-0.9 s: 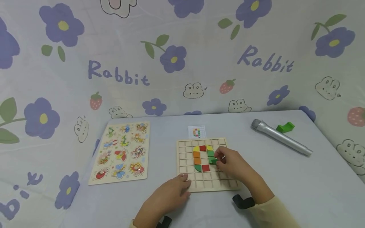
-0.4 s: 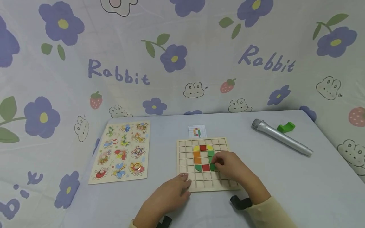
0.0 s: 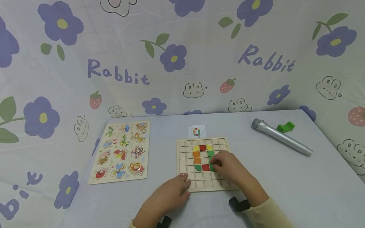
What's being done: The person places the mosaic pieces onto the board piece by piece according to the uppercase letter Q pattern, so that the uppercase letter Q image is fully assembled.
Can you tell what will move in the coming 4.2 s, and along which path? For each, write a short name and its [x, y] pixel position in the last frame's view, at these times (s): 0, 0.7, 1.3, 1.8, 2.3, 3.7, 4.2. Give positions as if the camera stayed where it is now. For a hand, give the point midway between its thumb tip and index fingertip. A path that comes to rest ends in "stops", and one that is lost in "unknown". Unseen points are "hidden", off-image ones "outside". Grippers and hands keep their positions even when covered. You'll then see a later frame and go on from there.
dark blue mosaic piece: hidden [240, 176] [241, 172] [237, 164] [238, 162] [214, 173] [215, 174]
right hand: [212, 161] [237, 164] [239, 168] [238, 165] [235, 159] [213, 169] [214, 171]

